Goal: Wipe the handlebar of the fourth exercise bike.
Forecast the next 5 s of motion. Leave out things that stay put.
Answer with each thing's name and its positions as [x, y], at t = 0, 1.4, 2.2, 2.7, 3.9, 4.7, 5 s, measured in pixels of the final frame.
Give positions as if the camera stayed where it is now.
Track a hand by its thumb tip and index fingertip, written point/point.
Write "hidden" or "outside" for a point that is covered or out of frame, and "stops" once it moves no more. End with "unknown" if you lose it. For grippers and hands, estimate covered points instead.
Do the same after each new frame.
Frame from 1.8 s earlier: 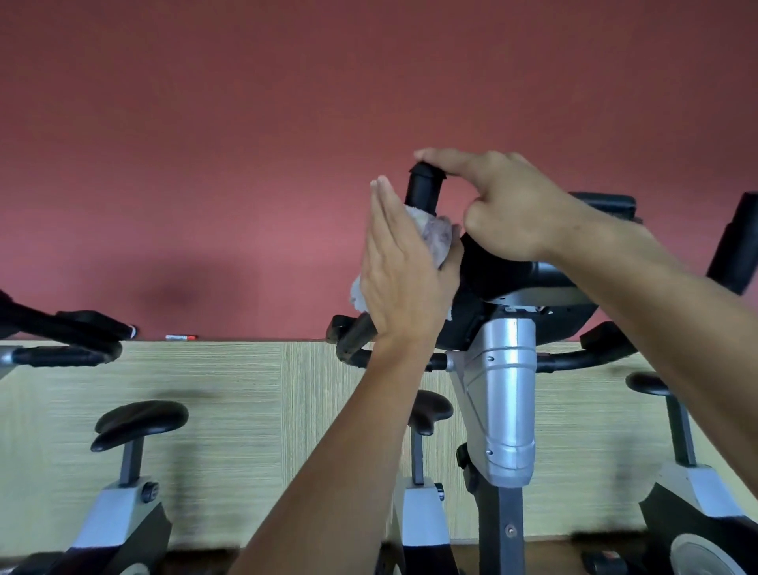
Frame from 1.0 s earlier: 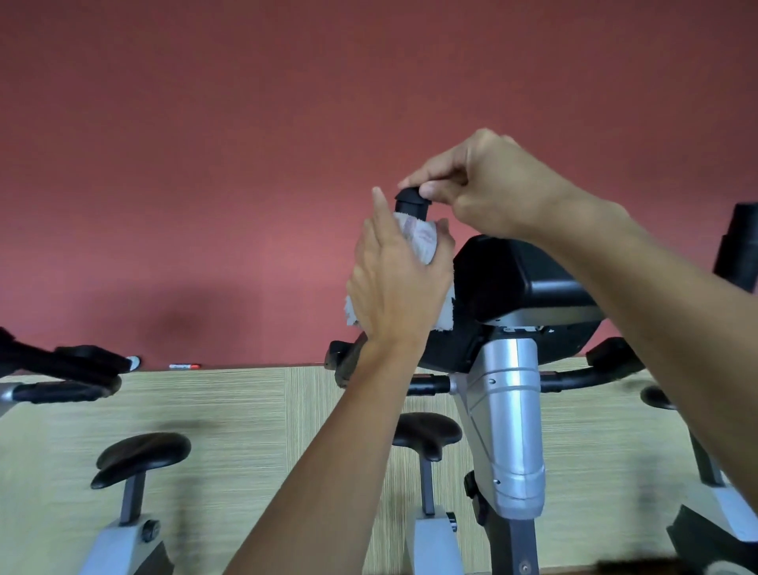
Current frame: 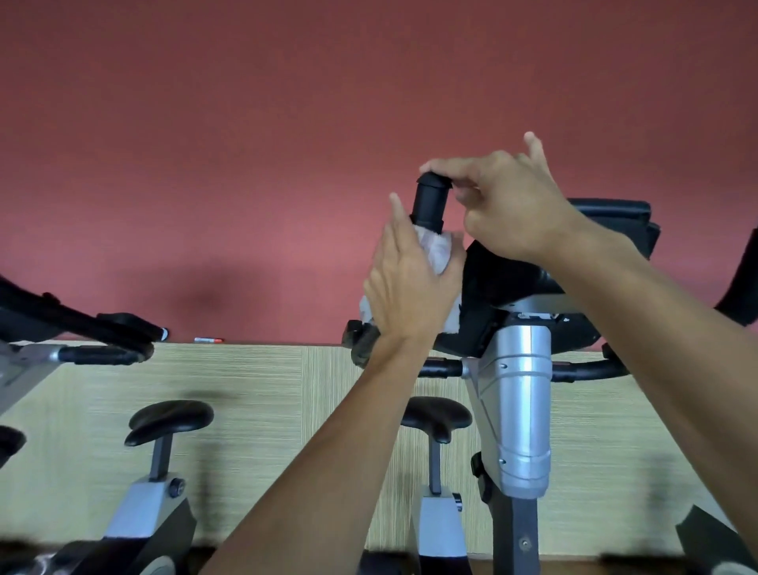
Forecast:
pale gray cleaning cloth: [431, 254] [398, 319] [404, 302] [402, 298] [381, 327] [367, 331] [358, 348]
left hand: [456, 233]/[387, 191] [419, 330]/[387, 322] [426, 313]/[395, 280] [424, 304]/[378, 265] [406, 328]/[377, 304] [400, 335]/[358, 306] [383, 346]/[345, 327]
right hand: [469, 195]/[420, 167] [393, 286]/[419, 291] [456, 323]/[402, 260] [444, 330]/[398, 265] [416, 342]/[377, 290] [393, 338]/[384, 293] [383, 338]/[368, 295]

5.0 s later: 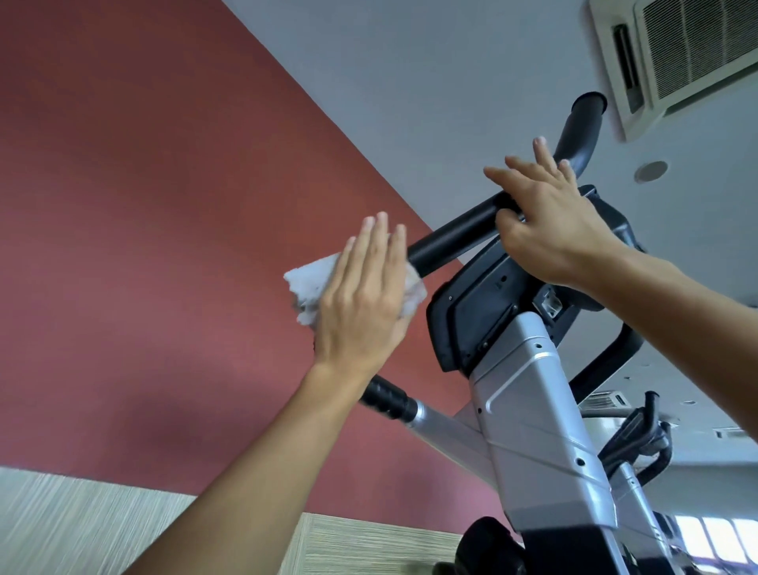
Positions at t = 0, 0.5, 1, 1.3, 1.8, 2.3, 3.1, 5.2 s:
pale gray cleaning cloth: [353, 288] [329, 317] [333, 343] [328, 330] [334, 337] [334, 342] [330, 361] [527, 167]
left hand: [409, 286]/[384, 226] [379, 298]/[331, 252] [363, 312]/[301, 285] [364, 305]/[308, 271] [362, 309]/[303, 281] [364, 315]/[292, 291] [369, 337]/[296, 297] [550, 126]/[539, 178]
right hand: [509, 213]/[492, 166] [414, 227]/[403, 217] [398, 233]/[402, 228] [400, 228]/[395, 222] [380, 262]/[384, 226] [371, 292]/[360, 242] [377, 294]/[353, 243] [592, 136]/[576, 159]

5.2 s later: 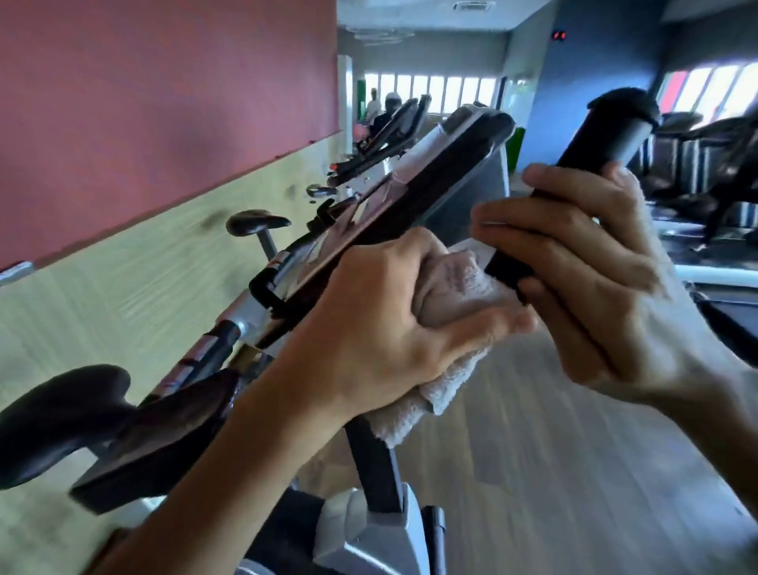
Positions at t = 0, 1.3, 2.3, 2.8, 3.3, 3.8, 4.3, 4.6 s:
pale gray cleaning cloth: [450, 311] [412, 344] [316, 379] [358, 362] [357, 360] [348, 363] [302, 357] [174, 354]
left hand: [522, 317]/[455, 288] [451, 281]/[429, 326] [373, 322]/[362, 357] [386, 291]/[380, 340] [405, 303]/[392, 341] [393, 305]/[379, 354] [302, 223]/[262, 303] [197, 236]/[159, 310]
right hand: [550, 303]/[513, 262] [533, 265]/[497, 229] [507, 295]/[466, 275] [504, 298]/[460, 279] [498, 299]/[465, 286] [497, 304]/[461, 290] [482, 308]/[443, 297] [387, 306]/[373, 301]

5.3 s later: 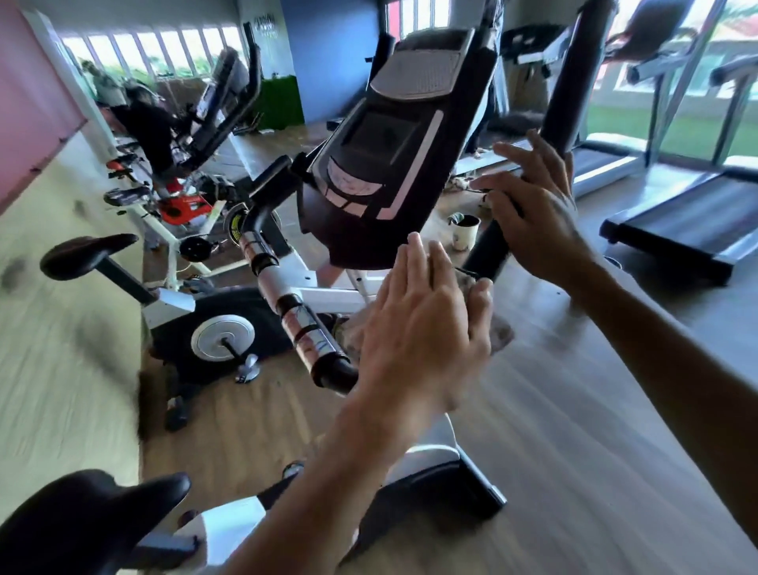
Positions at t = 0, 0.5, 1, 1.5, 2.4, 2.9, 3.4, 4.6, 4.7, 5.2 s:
pale gray cleaning cloth: [424, 322] [436, 310] [427, 303] [418, 293] [380, 316] [379, 321] [363, 347] [308, 354] [304, 362] [315, 358]
left hand: [486, 269]/[435, 222] [471, 255]/[430, 215] [489, 282]/[450, 230] [469, 291]/[461, 226] [467, 302]/[464, 241] [465, 302]/[463, 241] [433, 328]/[427, 298] [355, 373]/[364, 343] [362, 364]/[365, 338] [378, 379]/[371, 342]
right hand: [496, 190]/[476, 188] [491, 197]/[475, 198] [491, 200]/[477, 206] [495, 202]/[476, 206] [491, 207]/[479, 189] [489, 207]/[479, 190] [490, 205]/[475, 193] [377, 279]/[400, 273] [375, 279]/[402, 277] [387, 278]/[410, 280]

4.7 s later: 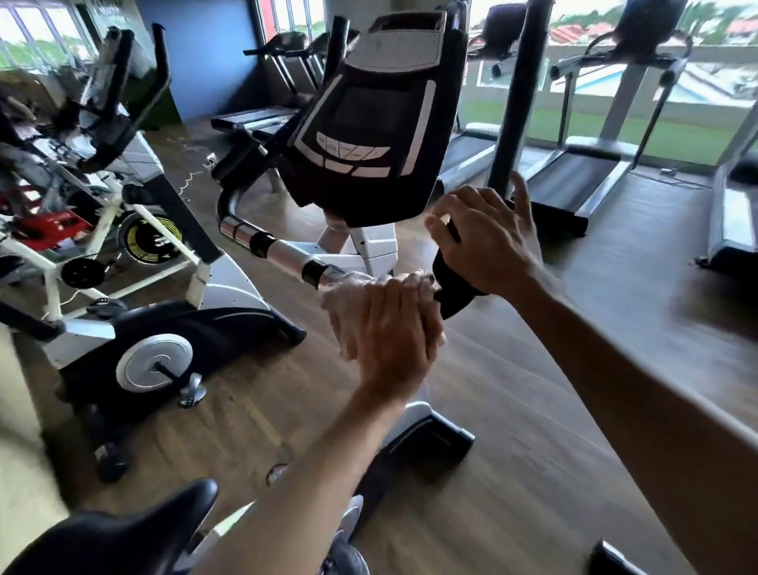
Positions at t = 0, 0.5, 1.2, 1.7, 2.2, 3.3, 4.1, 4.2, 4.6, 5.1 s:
pale gray cleaning cloth: [365, 306] [369, 303] [383, 311] [373, 303] [318, 273] [328, 275] [302, 259] [290, 263] [292, 267] [306, 276]
left hand: [424, 291]/[413, 275] [439, 301]/[418, 278] [445, 292]/[424, 273] [421, 281]/[414, 286] [361, 266]/[365, 266] [368, 281]/[378, 277] [335, 255]/[338, 267] [329, 263]/[337, 272] [342, 270]/[349, 277] [343, 271]/[349, 273]
right hand: [429, 216]/[436, 218] [433, 216]/[441, 220] [441, 216]/[443, 224] [439, 217]/[442, 225] [434, 224]/[440, 215] [433, 237]/[444, 218] [359, 312]/[389, 291] [356, 313]/[387, 290] [347, 306]/[383, 289] [363, 312]/[386, 274]

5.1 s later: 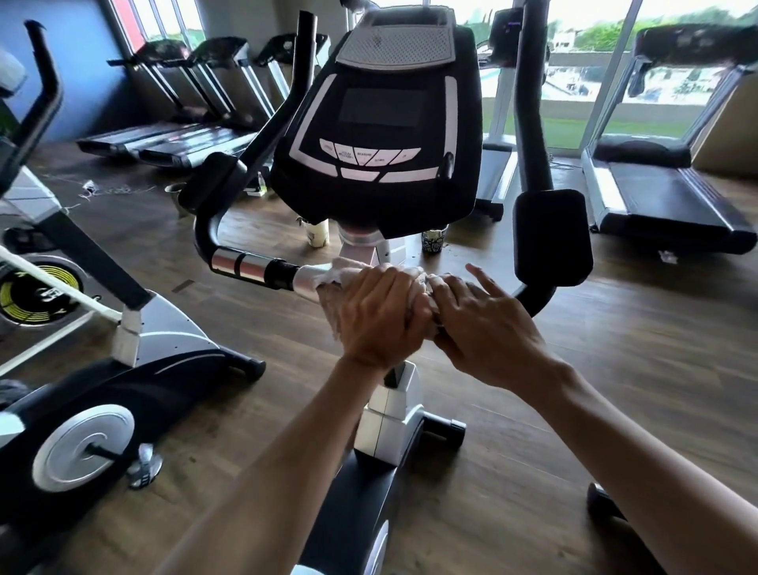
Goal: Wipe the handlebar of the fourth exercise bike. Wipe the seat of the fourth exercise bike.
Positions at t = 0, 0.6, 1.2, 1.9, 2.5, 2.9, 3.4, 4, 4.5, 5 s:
pale gray cleaning cloth: [361, 299] [363, 296] [382, 384] outside outside outside outside outside outside outside
left hand: [412, 285]/[406, 286] [402, 269]/[405, 279] [424, 393]/[363, 337] outside outside outside outside outside outside outside
right hand: [434, 325]/[445, 280] [442, 322]/[428, 287] [411, 366]/[389, 374] outside outside outside outside outside outside outside

